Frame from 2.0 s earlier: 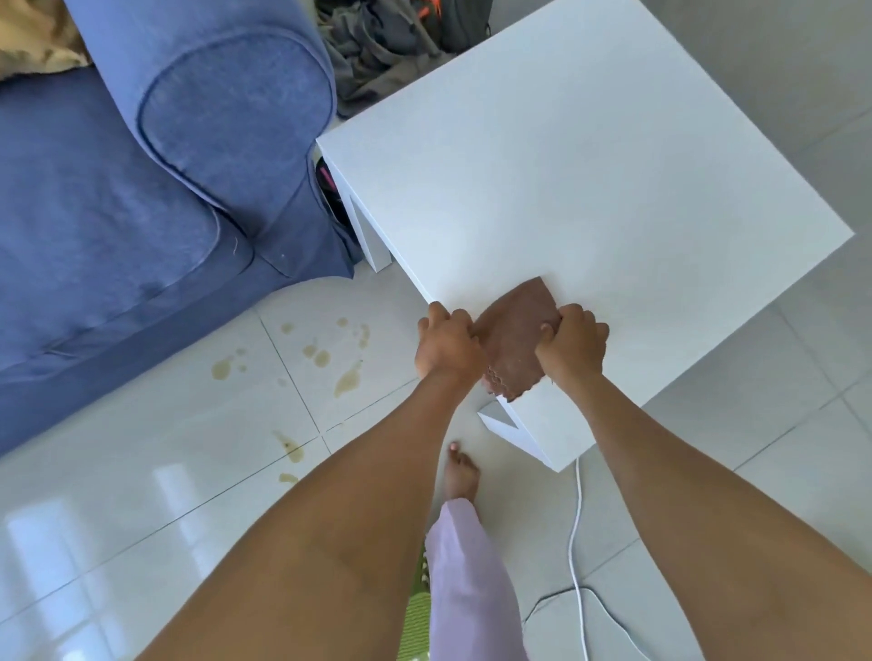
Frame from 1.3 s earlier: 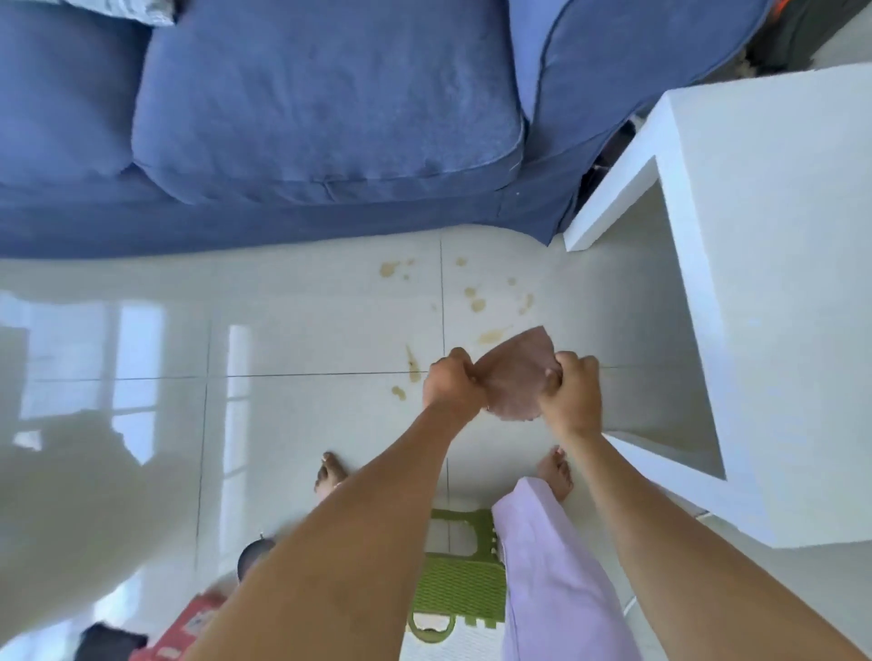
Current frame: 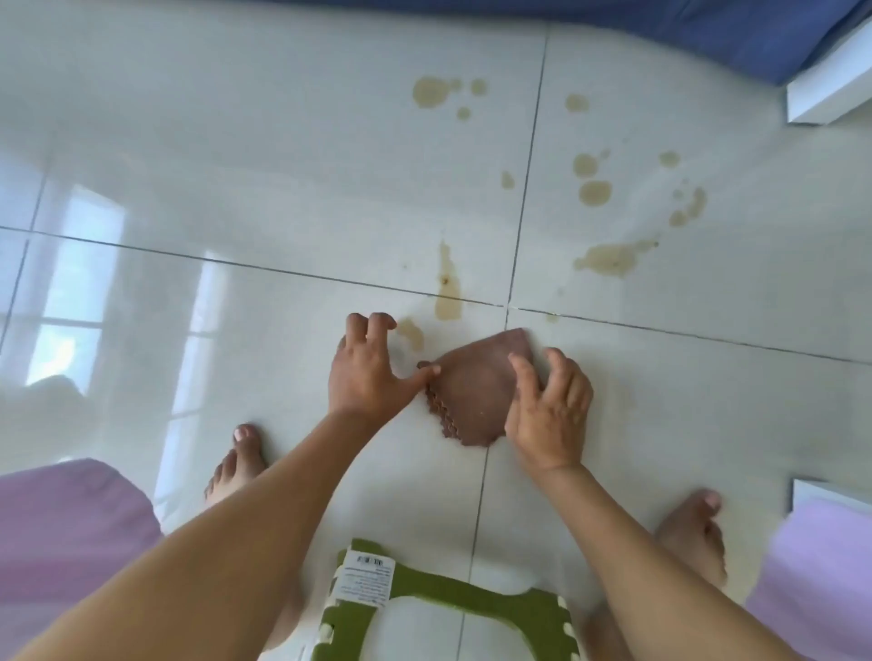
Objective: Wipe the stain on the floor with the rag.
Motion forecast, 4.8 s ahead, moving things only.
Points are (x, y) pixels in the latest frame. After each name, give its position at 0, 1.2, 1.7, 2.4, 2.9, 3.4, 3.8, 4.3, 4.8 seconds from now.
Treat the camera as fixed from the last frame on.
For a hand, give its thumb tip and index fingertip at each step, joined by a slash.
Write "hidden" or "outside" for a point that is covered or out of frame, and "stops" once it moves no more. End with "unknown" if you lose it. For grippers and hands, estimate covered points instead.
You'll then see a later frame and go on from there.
brown rag: (480, 387) (428, 225) (495, 187) (505, 222) (395, 299) (522, 102) (348, 177) (422, 50) (462, 210)
left hand: (430, 368)/(389, 329) (344, 267)/(317, 228) (320, 233)/(287, 198) (310, 234)/(290, 197) (305, 231)/(288, 196) (305, 234)/(289, 198) (306, 237)/(291, 202) (305, 234)/(280, 200) (300, 232)/(279, 199)
right hand: (524, 386)/(519, 353) (407, 260)/(404, 222) (484, 206)/(481, 174) (486, 251)/(485, 213) (394, 334)/(373, 308) (506, 114)/(514, 80) (352, 204)/(331, 190) (399, 65)/(408, 33) (457, 243)/(440, 214)

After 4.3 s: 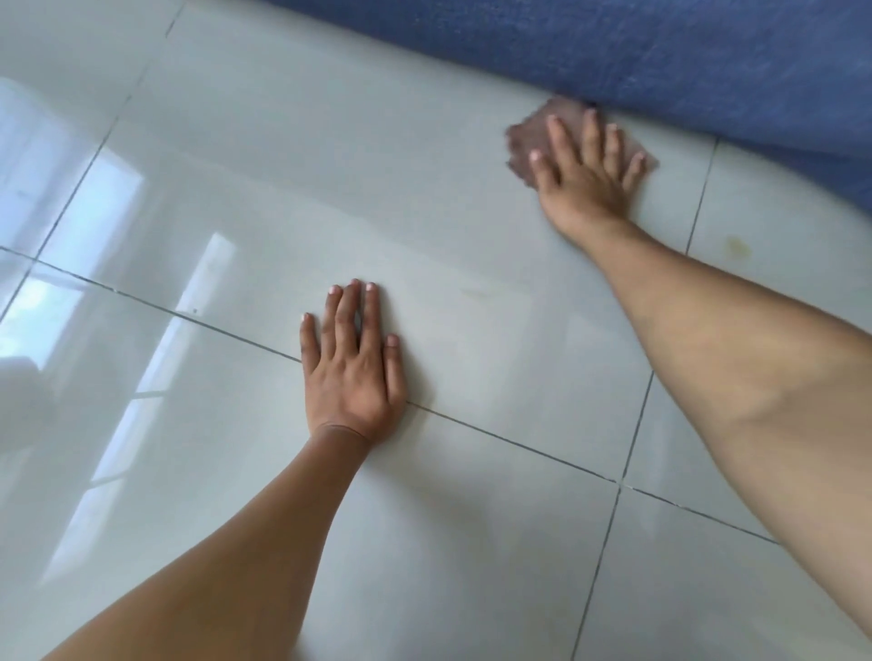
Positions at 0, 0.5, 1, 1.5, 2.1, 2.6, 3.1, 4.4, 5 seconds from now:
brown rag: (575, 150) (596, 357) (458, 384) (696, 392) (842, 537) (785, 384) outside (712, 207) (828, 589)
left hand: (388, 336)/(363, 285) (383, 334)/(363, 283) (382, 332)/(365, 281) (389, 334)/(363, 284) (552, 381)/(537, 321) (556, 383)/(540, 322) (548, 383)/(533, 324) (553, 388)/(535, 330) (543, 407)/(521, 345)
right hand: (537, 157)/(552, 121) (572, 387)/(550, 340) (419, 417)/(419, 369) (651, 398)/(672, 357) (790, 539)/(811, 494) (763, 389)/(755, 349) (854, 428)/(868, 392) (676, 209)/(684, 174) (779, 595)/(793, 545)

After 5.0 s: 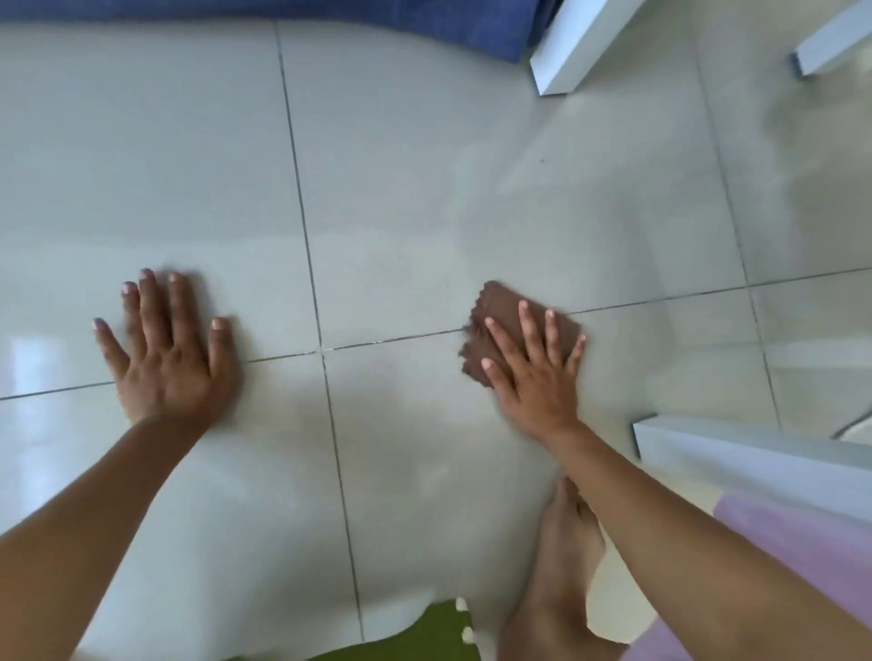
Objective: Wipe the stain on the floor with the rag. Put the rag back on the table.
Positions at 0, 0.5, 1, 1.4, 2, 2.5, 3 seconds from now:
brown rag: (518, 339) (347, 237) (292, 431) (306, 430) (282, 322) hidden hidden
left hand: (216, 322)/(171, 278) (102, 454)/(37, 425) (90, 458)/(34, 425) (181, 412)/(146, 369) (146, 302)/(180, 274) unknown
right hand: (488, 364)/(493, 322) (303, 251)/(316, 208) (268, 473)/(253, 425) (332, 405)/(328, 359) (356, 300)/(323, 304) unknown

